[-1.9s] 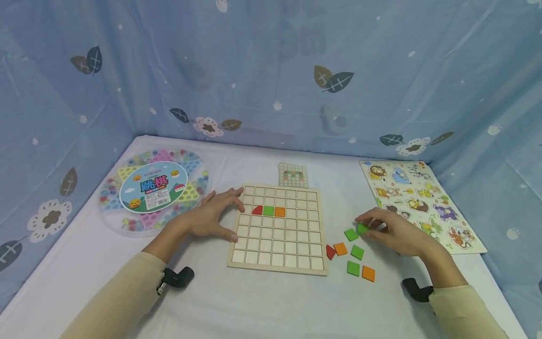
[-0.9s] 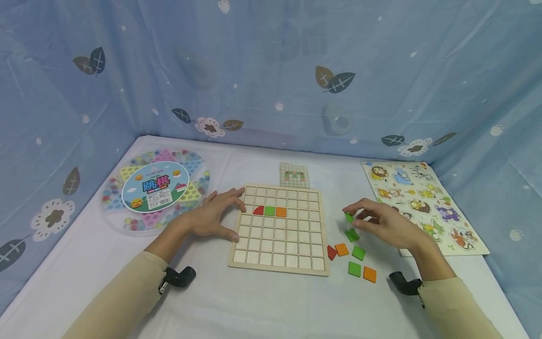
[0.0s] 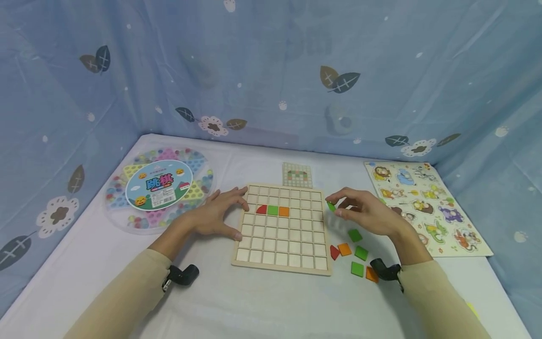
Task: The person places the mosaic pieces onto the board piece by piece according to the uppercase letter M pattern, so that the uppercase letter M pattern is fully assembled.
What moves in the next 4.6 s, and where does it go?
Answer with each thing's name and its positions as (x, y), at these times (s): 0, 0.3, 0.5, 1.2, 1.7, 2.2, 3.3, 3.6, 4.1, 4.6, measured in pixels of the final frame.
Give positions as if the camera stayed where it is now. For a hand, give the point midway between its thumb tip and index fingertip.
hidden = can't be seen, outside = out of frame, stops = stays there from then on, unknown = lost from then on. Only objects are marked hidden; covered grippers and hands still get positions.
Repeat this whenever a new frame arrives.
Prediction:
green square tile: (332, 207) (325, 205) (321, 203) (305, 198) (300, 203) (295, 208) stops
right hand: (334, 209) (328, 206) (323, 205) (308, 199) (301, 204) (295, 208) (293, 212) (294, 211) (296, 209) (300, 208)

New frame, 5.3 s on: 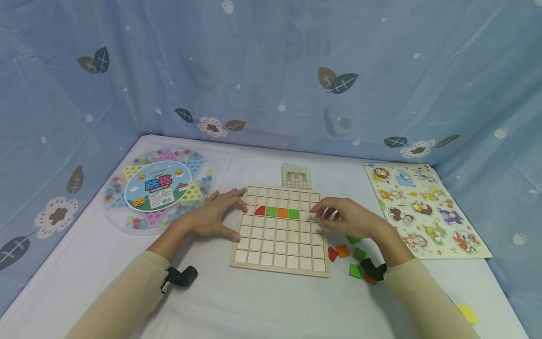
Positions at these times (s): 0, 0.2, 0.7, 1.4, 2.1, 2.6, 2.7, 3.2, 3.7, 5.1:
red quarter-circle tile: (332, 253) (332, 253) (332, 253) (332, 253) (332, 251) (332, 249) (332, 248) (332, 232) (331, 221) (304, 203)
right hand: (318, 220) (322, 225) (331, 235) (334, 246) (328, 249) (333, 250) (332, 250) (334, 236) (334, 224) (306, 206)

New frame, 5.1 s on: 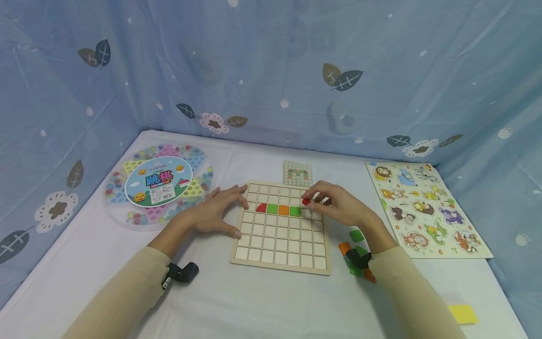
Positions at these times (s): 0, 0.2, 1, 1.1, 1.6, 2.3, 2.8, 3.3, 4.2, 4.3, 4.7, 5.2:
red quarter-circle tile: (307, 202) (305, 202) (305, 207) (305, 208) (305, 211) stops
right hand: (308, 204) (306, 205) (306, 212) (306, 213) (307, 213) (311, 216) (315, 216) (327, 219) (351, 225) (353, 226) (357, 231) (357, 236)

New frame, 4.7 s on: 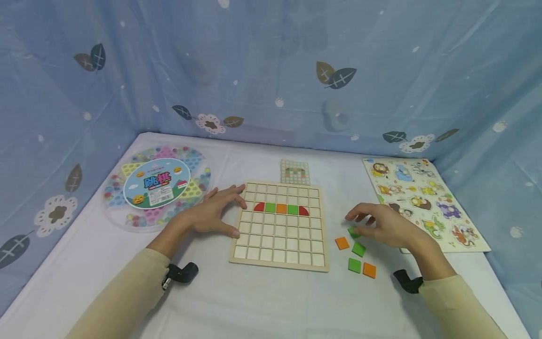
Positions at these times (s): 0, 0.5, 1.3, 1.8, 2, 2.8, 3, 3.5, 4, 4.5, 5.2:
green square tile: (354, 233) (354, 232) (354, 231) (350, 223) (346, 219) (314, 208) (309, 203) (291, 203) (275, 205) (264, 207) (259, 214)
right hand: (354, 228) (354, 233) (356, 232) (351, 225) (348, 222) (315, 210) (310, 206) (293, 206) (276, 206) (263, 208) (256, 214)

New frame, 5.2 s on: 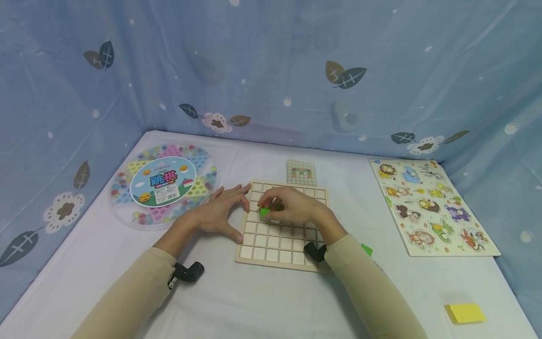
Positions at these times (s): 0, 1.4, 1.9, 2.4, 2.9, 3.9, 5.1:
right hand: (263, 214) (261, 219) (263, 218) (266, 216) (288, 216) (328, 231) (348, 246)

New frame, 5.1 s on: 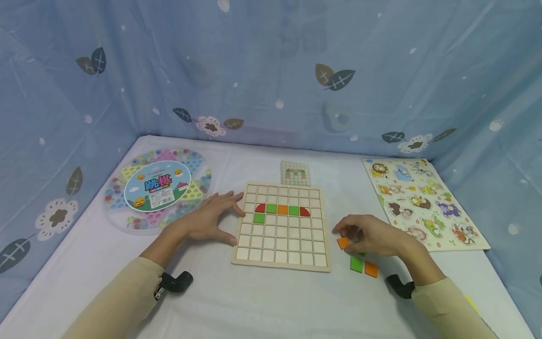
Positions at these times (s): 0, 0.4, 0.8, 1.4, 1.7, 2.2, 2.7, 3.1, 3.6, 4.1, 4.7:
orange square tile: (344, 243) (343, 240) (339, 231) (328, 215) (318, 212) (303, 207) (289, 203) (277, 206) (265, 209) (259, 218) (258, 225)
right hand: (343, 244) (342, 241) (340, 232) (331, 217) (322, 215) (305, 210) (291, 207) (278, 208) (266, 209) (258, 220) (255, 227)

